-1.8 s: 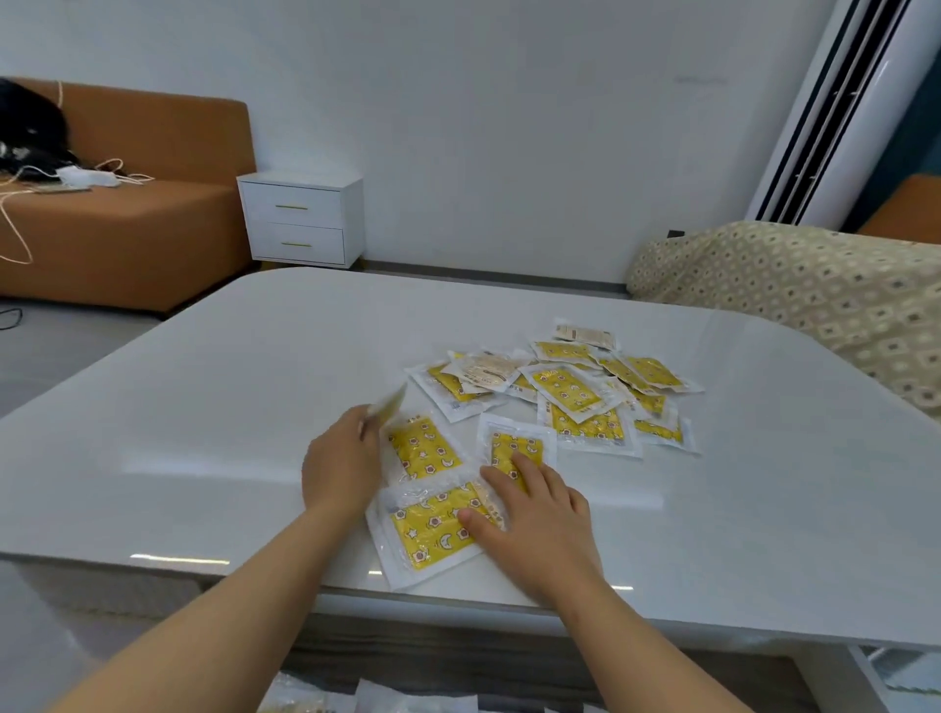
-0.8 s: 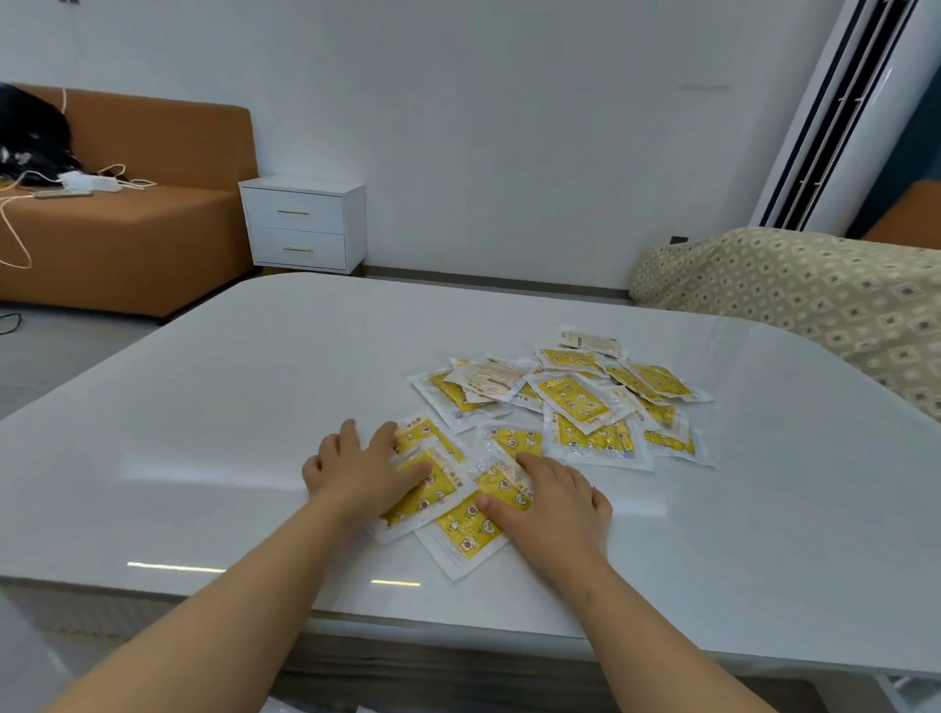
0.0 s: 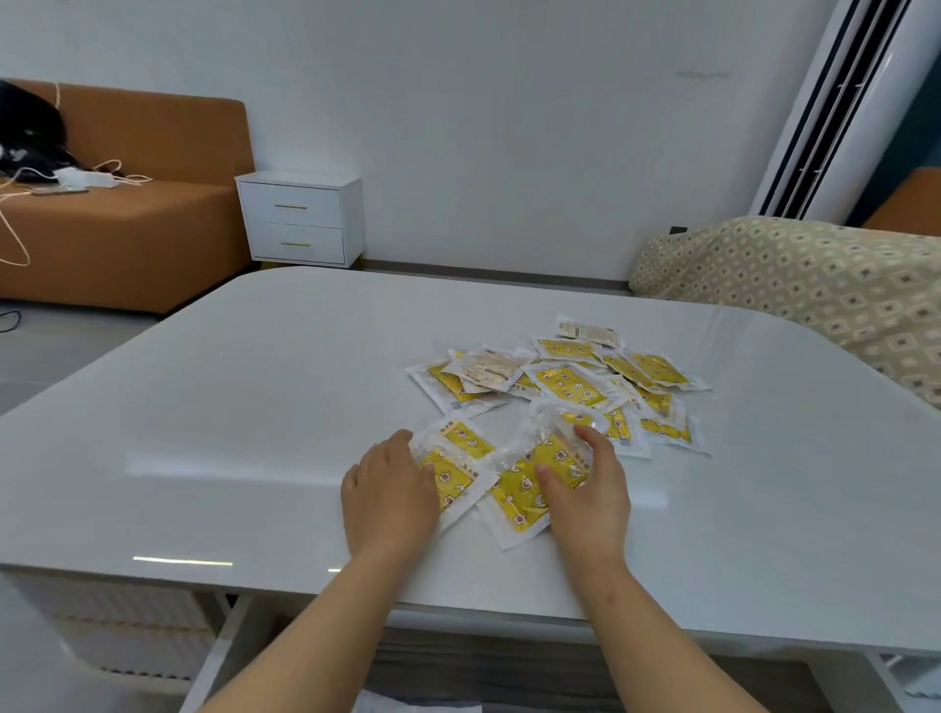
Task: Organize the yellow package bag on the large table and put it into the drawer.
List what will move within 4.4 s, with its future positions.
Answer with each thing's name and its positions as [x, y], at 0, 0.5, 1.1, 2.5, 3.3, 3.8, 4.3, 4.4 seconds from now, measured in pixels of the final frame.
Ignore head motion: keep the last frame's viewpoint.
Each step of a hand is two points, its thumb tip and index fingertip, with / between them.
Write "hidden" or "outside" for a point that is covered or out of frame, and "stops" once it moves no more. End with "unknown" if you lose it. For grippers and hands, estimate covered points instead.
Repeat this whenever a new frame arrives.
bunch of yellow packets: [493, 473] [475, 493] [483, 506] [497, 480] [506, 480] [507, 470] [495, 479] [499, 487]
left hand: [425, 454]/[409, 423] [458, 469]/[419, 433] [458, 476]/[407, 446] [490, 486]/[446, 433] [496, 464]/[433, 412] [471, 456]/[431, 388] [470, 463]/[433, 393] [475, 477]/[445, 407]
right hand: [535, 461]/[566, 418] [510, 484]/[527, 439] [508, 492]/[527, 452] [536, 457]/[575, 414] [542, 468]/[545, 447] [548, 465]/[564, 438] [537, 464]/[561, 418] [537, 464]/[575, 416]

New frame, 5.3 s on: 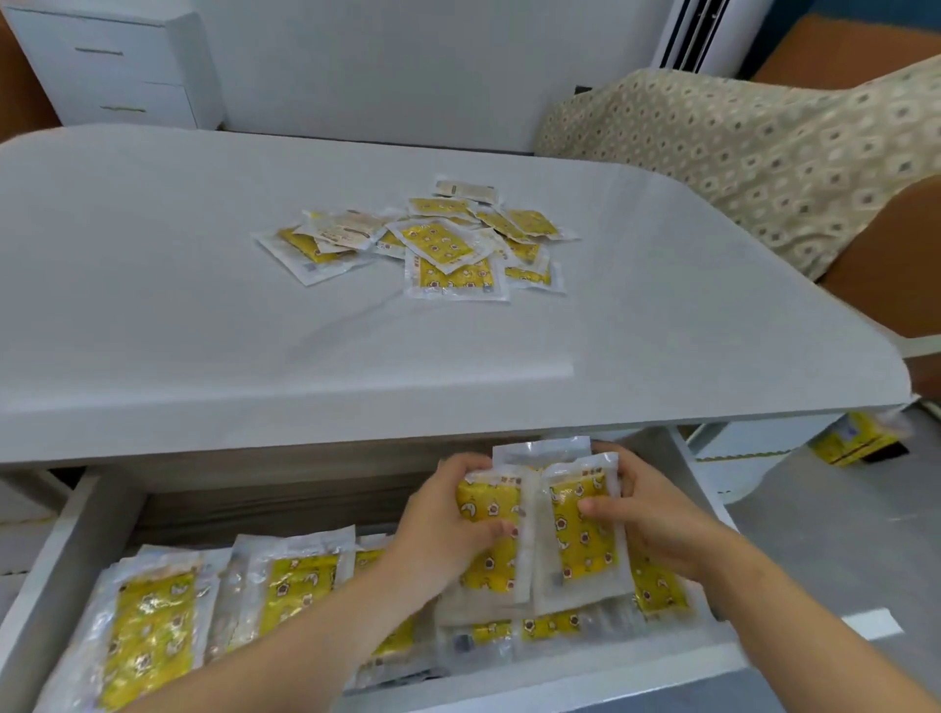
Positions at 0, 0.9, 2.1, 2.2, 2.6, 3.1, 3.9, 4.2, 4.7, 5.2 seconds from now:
bunch of yellow packets: [538, 532] [595, 571] [548, 586] [543, 586] [539, 598] [519, 553] stops
bunch of yellow packets: [403, 247] [403, 247] [403, 247] [403, 247] [403, 247] [403, 247] [403, 246] [387, 255] [374, 277] [385, 285]
yellow packet with clear border: [306, 251] [306, 251] [306, 251] [306, 251] [306, 251] [306, 251] [285, 238] [277, 248] [279, 245] [288, 247]
left hand: [513, 519]/[503, 466] [555, 537]/[536, 493] [494, 577]/[481, 509] [479, 571]/[474, 505] [488, 537]/[483, 496] [461, 393]/[478, 381] [376, 253]/[358, 214] [358, 250]/[350, 232] [330, 287]/[332, 275] [323, 290]/[350, 257]
right hand: [570, 506]/[564, 459] [669, 510]/[642, 485] [574, 531]/[575, 492] [568, 524]/[558, 477] [526, 540]/[530, 499] [498, 386]/[487, 386] [404, 266]/[432, 231] [404, 265]/[417, 235] [395, 294]/[409, 264] [398, 289]/[422, 259]

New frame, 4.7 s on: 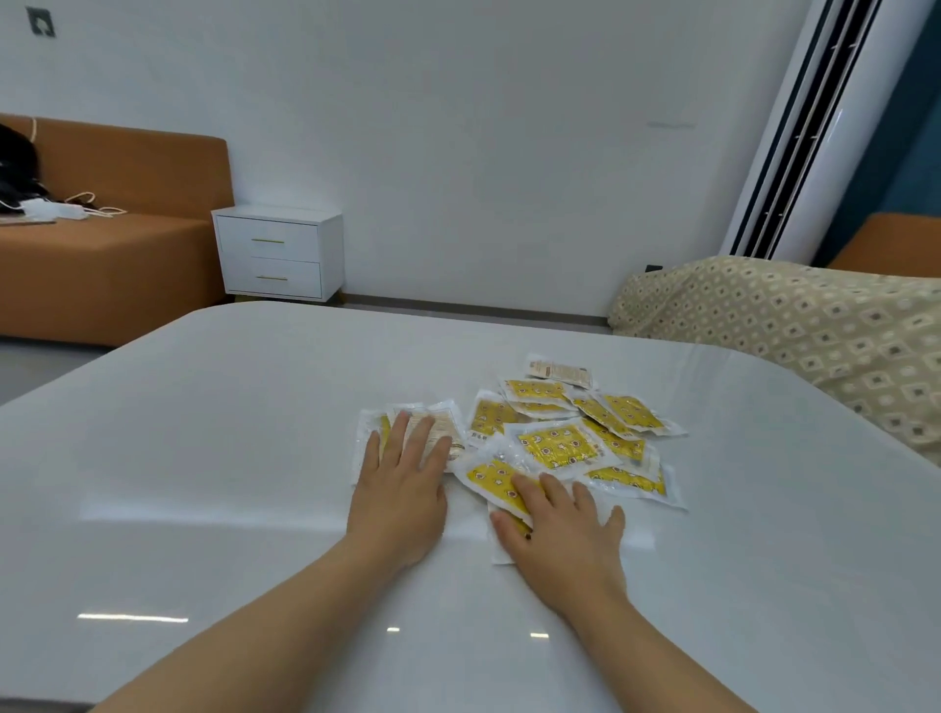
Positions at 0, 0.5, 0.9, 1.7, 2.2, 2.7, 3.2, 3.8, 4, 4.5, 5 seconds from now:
bunch of yellow packets: [470, 469] [480, 479] [447, 493] [458, 497] [459, 509] [465, 518] [482, 531] [502, 546] [503, 591] outside outside
left hand: [429, 487]/[429, 467] [422, 490]/[452, 454] [359, 480]/[371, 488] [430, 513]/[442, 471] [427, 509]/[432, 475] [408, 463]/[412, 456] [446, 531]/[390, 460] [451, 545]/[443, 530] [433, 571]/[429, 552] outside outside
right hand: [497, 502]/[511, 464] [500, 496]/[524, 458] [484, 514]/[519, 470] [487, 515]/[522, 465] [493, 509]/[496, 492] [497, 524]/[523, 468] [534, 530]/[574, 506] [564, 531]/[569, 529] [579, 572]/[576, 554] outside outside

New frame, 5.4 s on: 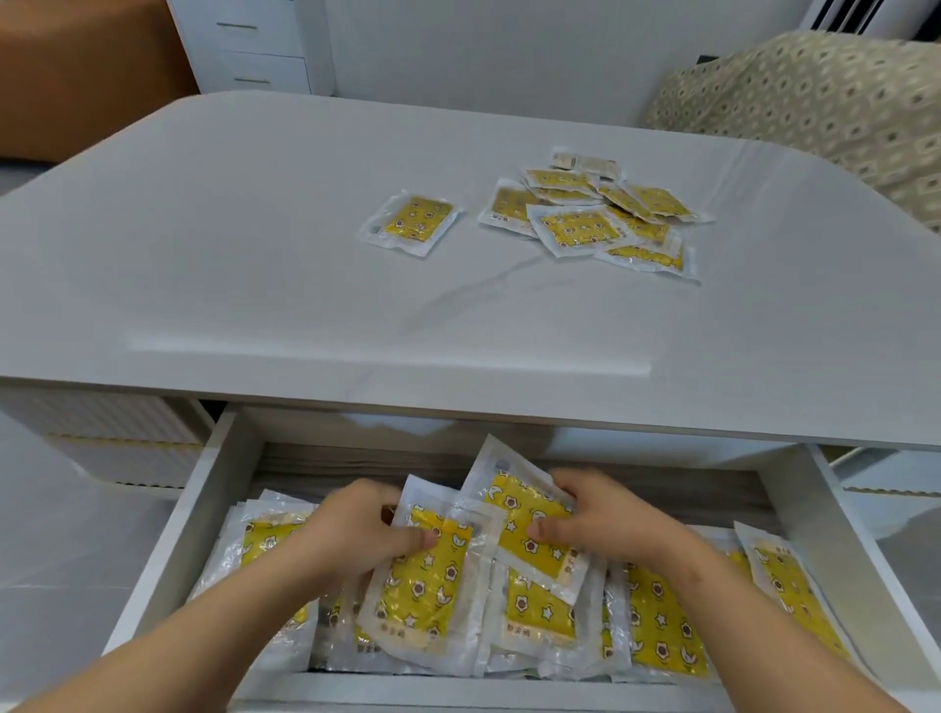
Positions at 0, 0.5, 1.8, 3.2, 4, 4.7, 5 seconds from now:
bunch of yellow packets: [484, 565] [481, 576] [479, 586] [591, 415] stops
bunch of yellow packets: [619, 229] [619, 229] [619, 229] [619, 229] [605, 227] [597, 236] [588, 240]
yellow packet with clear border: [413, 221] [413, 221] [413, 221] [413, 221] [453, 222] [452, 218] [448, 214]
left hand: [442, 531]/[428, 534] [460, 534]/[437, 507] [418, 490]/[427, 452] [444, 320]/[452, 287] [481, 244]/[458, 220] [488, 238]/[479, 227] [490, 201]/[480, 204]
right hand: [517, 524]/[517, 506] [516, 519]/[519, 495] [559, 504]/[572, 499] [530, 329]/[524, 311] [523, 254]/[542, 220] [539, 247]/[553, 225] [569, 208]/[569, 209]

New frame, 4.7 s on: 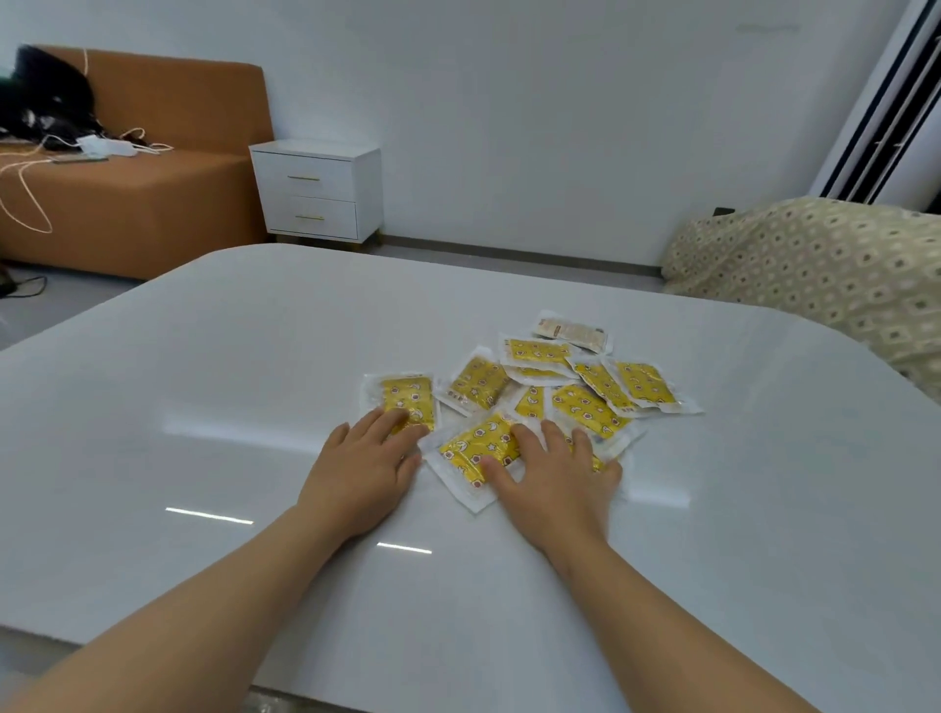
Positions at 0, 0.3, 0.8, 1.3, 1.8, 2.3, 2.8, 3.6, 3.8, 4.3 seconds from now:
bunch of yellow packets: [563, 426] [556, 420] [551, 412] [538, 427] [541, 457] [580, 520] [616, 559] [588, 589] [582, 575] [603, 665]
yellow packet with clear border: [404, 403] [407, 390] [366, 390] stops
dark yellow packet: [479, 382] [479, 382] [472, 360] [428, 376] [430, 386] stops
yellow patterned packet: hidden hidden hidden hidden [493, 427] [523, 447] stops
left hand: [414, 451]/[431, 414] [435, 397]/[438, 387] [492, 384]/[492, 362] [496, 402]/[489, 372] [496, 446]/[487, 425] [515, 517]/[469, 453] [567, 518]/[504, 464] [535, 500]/[520, 535] [535, 569]/[522, 516] [540, 551]/[515, 582]
right hand: [485, 449]/[512, 416] [523, 406]/[532, 398] [540, 378]/[568, 359] [534, 413]/[561, 387] [541, 456]/[559, 417] [642, 577]/[635, 525] [660, 524]/[691, 479] [575, 566]/[617, 508] [589, 542]/[614, 516] [630, 609]/[645, 589]

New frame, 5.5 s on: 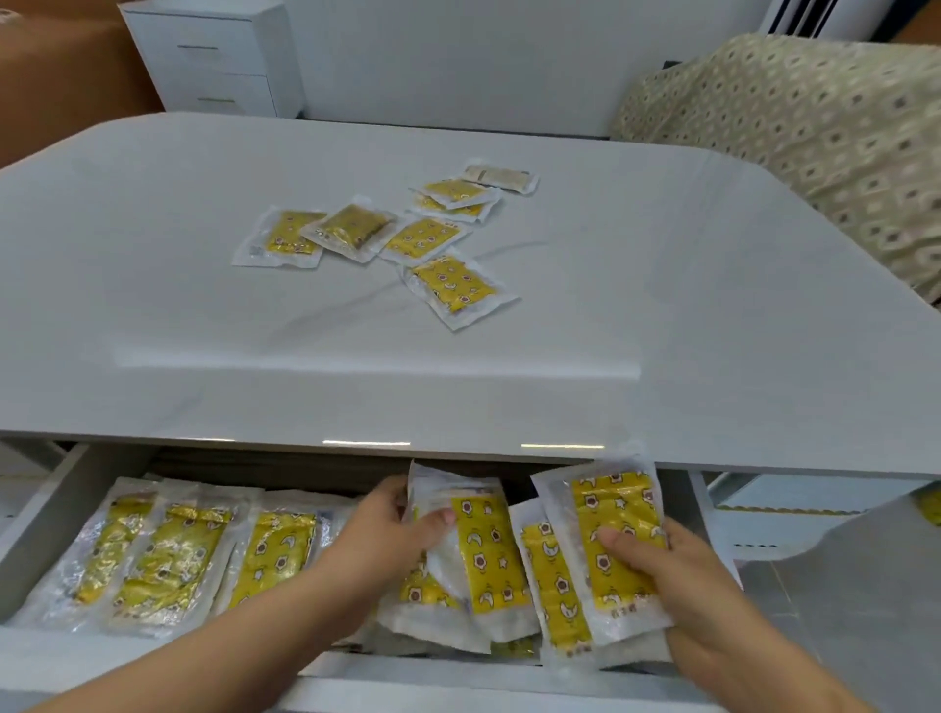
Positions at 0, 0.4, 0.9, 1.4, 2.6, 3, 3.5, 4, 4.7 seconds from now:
bunch of yellow packets: [529, 556] [543, 570] [553, 572] [559, 577] [567, 577] [567, 577] [564, 560] [564, 560] hidden
yellow patterned packet: [454, 285] [454, 285] [454, 285] [454, 285] [454, 285] [454, 285] [454, 285] [454, 285] [436, 268]
left hand: [461, 507]/[446, 474] [496, 524]/[471, 462] [528, 540]/[507, 463] [562, 586]/[574, 498] [535, 517]/[518, 470] [537, 516]/[515, 483] [504, 436]/[505, 439] [419, 319]/[398, 276] [401, 244]/[376, 211]
right hand: [588, 535]/[589, 518] [604, 546]/[598, 530] [625, 583]/[695, 578] [599, 583]/[578, 499] [589, 506]/[577, 500] [584, 497]/[572, 493] [541, 412]/[526, 416] [455, 334]/[484, 276] [398, 264]/[415, 214]

